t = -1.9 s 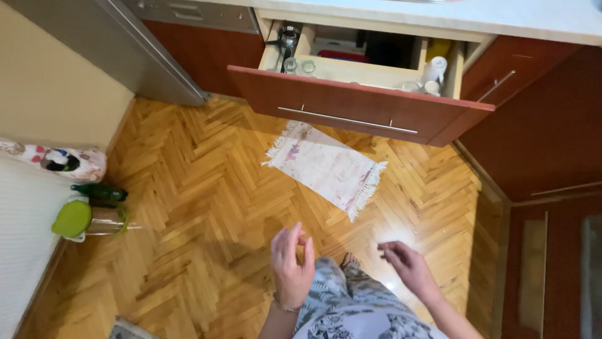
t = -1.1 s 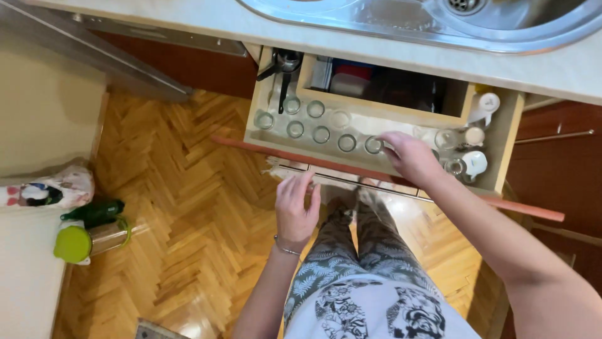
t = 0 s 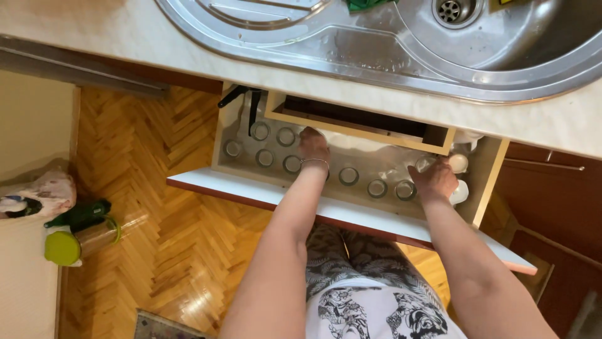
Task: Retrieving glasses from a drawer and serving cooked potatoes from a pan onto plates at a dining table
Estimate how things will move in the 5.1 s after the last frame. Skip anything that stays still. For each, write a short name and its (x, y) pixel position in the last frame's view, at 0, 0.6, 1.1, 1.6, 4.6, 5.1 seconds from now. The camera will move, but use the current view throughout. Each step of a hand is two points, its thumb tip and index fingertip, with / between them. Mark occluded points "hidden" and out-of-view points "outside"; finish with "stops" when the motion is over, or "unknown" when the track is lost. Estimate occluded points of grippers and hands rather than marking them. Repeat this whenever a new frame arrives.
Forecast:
clear drinking glass: (426, 167) (443, 180) (403, 280) (393, 266) hidden hidden
clear drinking glass: (309, 136) (305, 136) (271, 202) (260, 235) outside outside
left hand: (326, 146)/(312, 135) (314, 144)/(298, 125) (261, 200)/(289, 190) (231, 232)/(273, 223) outside outside
right hand: (407, 171)/(440, 169) (438, 191)/(463, 195) (429, 278)/(393, 259) (417, 257)/(391, 244) unknown

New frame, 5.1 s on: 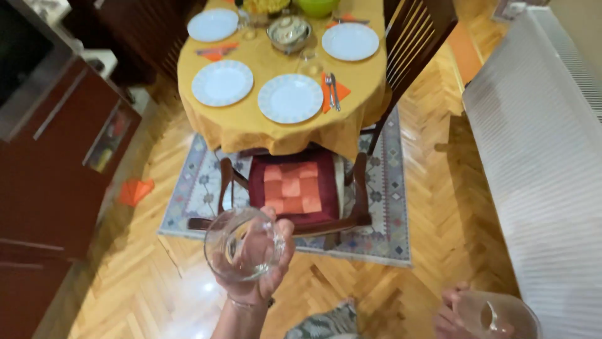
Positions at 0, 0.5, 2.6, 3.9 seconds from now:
clear drinking glass: hidden (491, 170) (321, 12) (321, 12)
clear drinking glass: (244, 245) (333, 129) (329, 30) outside
left hand: (214, 263)/(265, 223) (329, 135)/(338, 121) (333, 29)/(330, 25) outside

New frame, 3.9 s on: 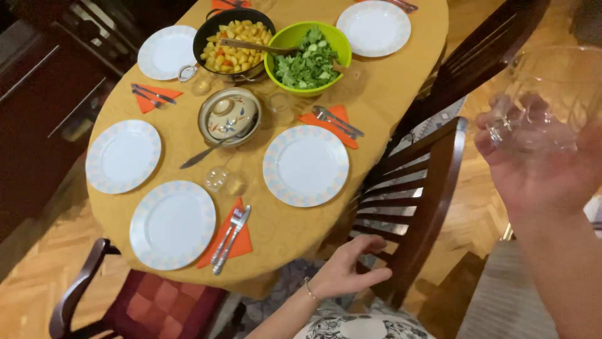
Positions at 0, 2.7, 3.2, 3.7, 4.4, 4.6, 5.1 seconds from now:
clear drinking glass: (550, 102) (326, 7) stops
left hand: (386, 271)/(386, 243) (363, 292)/(350, 293) (378, 272)/(359, 272) outside outside outside outside
right hand: (598, 120)/(528, 99) outside (422, 179)/(397, 182) (373, 268)/(357, 260) outside outside outside

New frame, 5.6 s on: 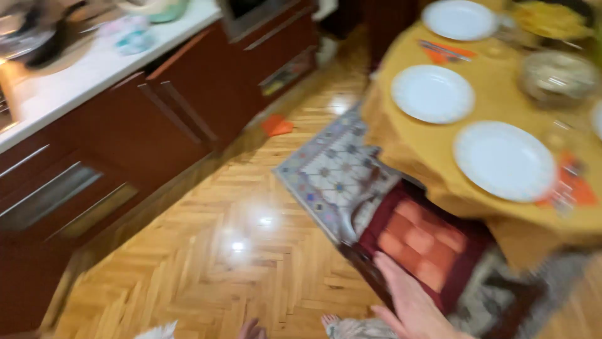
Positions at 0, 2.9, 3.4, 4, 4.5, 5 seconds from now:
white and green checked towel: (127, 35) outside outside outside outside outside
ceramic pot lid: (557, 73) (557, 73) (564, 73) (564, 35) (494, 76) (496, 74)
left hand: (264, 326)/(258, 314) (352, 61)/(356, 64) unknown
right hand: (375, 308)/(381, 262) (480, 51)/(484, 50) (550, 69)/(577, 64) (566, 27)/(585, 30) (508, 69)/(502, 71) (530, 69)/(507, 72)

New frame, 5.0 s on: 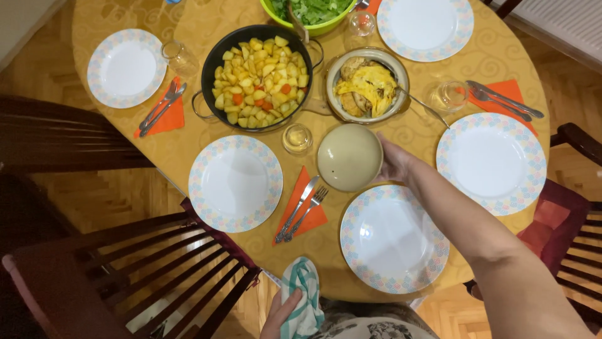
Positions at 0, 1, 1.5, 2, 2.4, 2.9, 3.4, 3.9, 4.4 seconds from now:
white and green checked towel: (301, 298) (311, 303) (252, 263) (191, 145) (205, 121) stops
metal serving spoon: (425, 106) (412, 93) (330, 90) (293, 59) (292, 60) (270, 67) (253, 94) (288, 97) (272, 81)
left hand: (301, 309)/(302, 285) (312, 277)/(315, 268) (255, 240)/(247, 229) (187, 133)/(175, 130) (204, 108)/(199, 111) (203, 109)/(198, 108) stops
right hand: (379, 130)/(358, 149) (444, 129)/(425, 98) (374, 133)/(359, 109) (312, 95)/(308, 73) (314, 69)/(307, 63) (290, 75)/(277, 67) (303, 105)/(276, 97) (344, 93)/(320, 92) (311, 92)/(291, 82)

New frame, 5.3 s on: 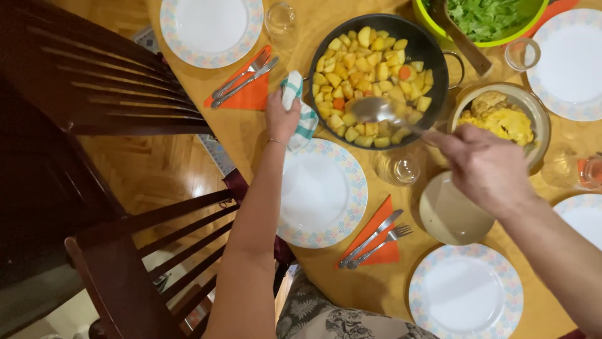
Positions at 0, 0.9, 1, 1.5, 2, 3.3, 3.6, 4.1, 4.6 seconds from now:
white and green checked towel: (299, 110) (300, 108) (300, 108) (300, 110) (299, 110) (297, 110) (273, 111) (274, 108) (268, 125)
metal serving spoon: (390, 117) (400, 129) (399, 128) (393, 124) (431, 106) (422, 103) (427, 106) (437, 107) (430, 119)
left hand: (297, 99)/(290, 92) (297, 98)/(291, 95) (297, 99)/(291, 96) (297, 99)/(291, 93) (297, 99)/(289, 89) (300, 100)/(291, 92) (278, 105)/(264, 90) (286, 123)/(266, 101) (369, 187)/(366, 169)
right hand: (453, 154)/(428, 131) (466, 159)/(432, 139) (469, 155)/(431, 136) (450, 152)/(421, 133) (492, 148)/(464, 121) (445, 113)/(433, 104) (449, 117)/(438, 108) (457, 118)/(447, 107) (455, 125)/(466, 134)

